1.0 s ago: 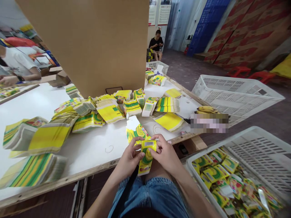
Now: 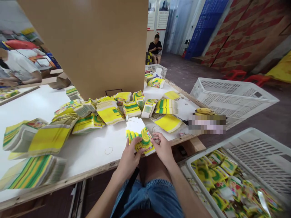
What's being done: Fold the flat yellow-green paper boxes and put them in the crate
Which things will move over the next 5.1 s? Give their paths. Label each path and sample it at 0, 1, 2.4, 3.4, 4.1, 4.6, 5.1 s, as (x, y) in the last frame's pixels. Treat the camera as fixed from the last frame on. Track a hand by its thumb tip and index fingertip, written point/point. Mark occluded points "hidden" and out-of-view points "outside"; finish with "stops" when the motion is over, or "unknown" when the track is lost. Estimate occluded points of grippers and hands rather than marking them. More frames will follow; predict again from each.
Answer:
yellow-green paper box: (145, 139) (143, 147) (149, 156) hidden hidden hidden hidden
yellow-green paper box: hidden hidden hidden (144, 137) (144, 146) (145, 148) (144, 146)
left hand: (142, 149)/(143, 140) (143, 143)/(142, 137) (149, 154)/(148, 140) (142, 148)/(144, 140) (140, 143)/(144, 140) (141, 146)/(145, 142) (144, 146)/(136, 134)
right hand: (152, 139)/(154, 135) (149, 145)/(148, 147) (151, 150)/(150, 142) (163, 142)/(164, 137) (151, 145)/(150, 143) (150, 147)/(150, 144) (149, 149)/(151, 141)

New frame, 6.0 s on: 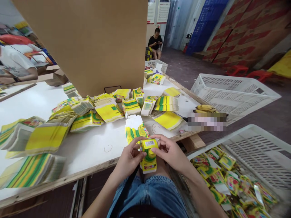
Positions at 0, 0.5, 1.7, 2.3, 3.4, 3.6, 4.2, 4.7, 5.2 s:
yellow-green paper box: hidden hidden (143, 134) (145, 145) (145, 158) (146, 156) (147, 148) (152, 158) (150, 157)
left hand: (148, 154)/(147, 139) (149, 153)/(146, 138) (138, 147)/(139, 140) (140, 145)/(145, 137) (145, 151)/(152, 147) (145, 146)/(148, 143) (146, 149)/(139, 134) (149, 158)/(144, 138) (150, 156)/(149, 139)
right hand: (153, 146)/(151, 138) (150, 150)/(149, 141) (153, 138)/(154, 134) (151, 145)/(150, 142) (156, 140)/(156, 140) (152, 145)/(155, 132) (154, 146)/(155, 135) (157, 144)/(156, 143) (154, 149)/(153, 140)

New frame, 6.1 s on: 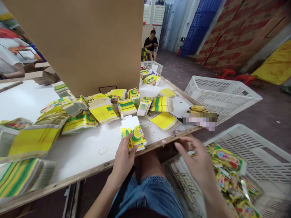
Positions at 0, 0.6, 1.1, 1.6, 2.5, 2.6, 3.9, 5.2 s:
yellow-green paper box: (137, 134) (140, 145) (138, 143) (136, 146) (144, 158) (145, 159) hidden hidden
yellow-green paper box: hidden hidden hidden hidden hidden hidden (134, 135) (138, 143)
left hand: (136, 145)/(134, 135) (135, 143)/(139, 136) (139, 145)/(141, 141) (136, 141)/(133, 138) (141, 160)/(137, 140) (141, 158)/(139, 140) (136, 147)/(135, 137) (137, 144)/(130, 134)
right hand: (177, 143)/(180, 139) (148, 145)/(148, 143) (143, 148)/(144, 150) (141, 150)/(144, 155) (149, 143)/(147, 139) (151, 142)/(146, 138) (162, 141)/(163, 138) (142, 146)/(144, 147)

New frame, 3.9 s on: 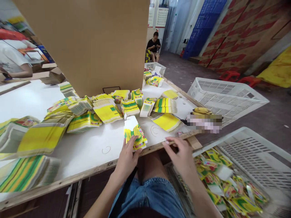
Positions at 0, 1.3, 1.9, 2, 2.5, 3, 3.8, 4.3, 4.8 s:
yellow-green paper box: (138, 135) (142, 143) (148, 161) (148, 160) (147, 158) (152, 159) hidden hidden hidden
yellow-green paper box: hidden hidden hidden hidden hidden hidden (139, 134) (144, 135) (139, 147)
left hand: (139, 148)/(139, 137) (140, 144)/(134, 135) (144, 160)/(140, 143) (144, 160)/(140, 139) (146, 156)/(146, 140) (151, 155)/(148, 141) (138, 147)/(140, 139) (137, 147)/(138, 140) (136, 147)/(141, 141)
right hand: (165, 142)/(167, 139) (146, 146)/(147, 147) (151, 144)/(151, 150) (151, 143)/(151, 147) (149, 149)/(148, 141) (154, 146)/(153, 142) (148, 137)/(149, 133) (153, 136)/(154, 133) (147, 146)/(146, 144)

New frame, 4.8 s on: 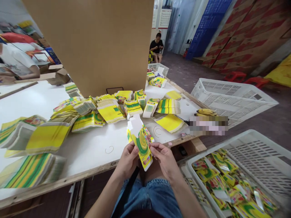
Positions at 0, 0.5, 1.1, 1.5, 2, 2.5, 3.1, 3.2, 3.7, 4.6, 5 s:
yellow-green paper box: (143, 147) (144, 144) (150, 164) (150, 159) (153, 161) hidden hidden hidden hidden hidden hidden
yellow-green paper box: hidden hidden hidden hidden hidden (144, 135) (146, 146) (146, 148) (145, 146) (149, 163) (151, 162)
left hand: (139, 147)/(145, 142) (142, 145)/(135, 136) (147, 163)/(143, 142) (150, 158)/(150, 143) (153, 159)/(151, 143) (140, 145)/(142, 139) (143, 146)/(147, 137) (144, 148)/(148, 138) (145, 144)/(141, 139) (148, 158)/(143, 139) (149, 156)/(147, 140)
right hand: (150, 147)/(149, 145) (148, 149)/(149, 147) (155, 149)/(153, 155) (153, 150)/(151, 141) (152, 150)/(150, 143) (161, 142)/(161, 138) (152, 145)/(151, 142) (151, 147)/(149, 145) (149, 148)/(151, 152) (157, 145)/(155, 144) (158, 147)/(152, 144)

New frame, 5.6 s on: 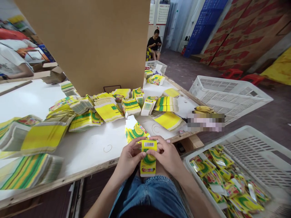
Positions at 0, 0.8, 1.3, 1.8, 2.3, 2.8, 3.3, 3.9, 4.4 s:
yellow-green paper box: hidden (140, 133) (142, 142) (141, 143) (145, 152) (147, 158) (145, 157) (190, 145) hidden
left hand: (148, 153)/(146, 139) (139, 145)/(138, 141) (140, 143)/(143, 136) (141, 139)/(139, 138) (143, 151)/(140, 136) (144, 154)/(142, 139) (145, 153)/(144, 138) (143, 148)/(143, 137) (140, 146)/(141, 137)
right hand: (150, 149)/(149, 141) (155, 135)/(155, 132) (150, 141)/(149, 139) (146, 144)/(146, 147) (149, 146)/(147, 137) (156, 139)/(150, 138) (147, 149)/(148, 140) (179, 145)/(180, 142) (148, 134)/(148, 134)

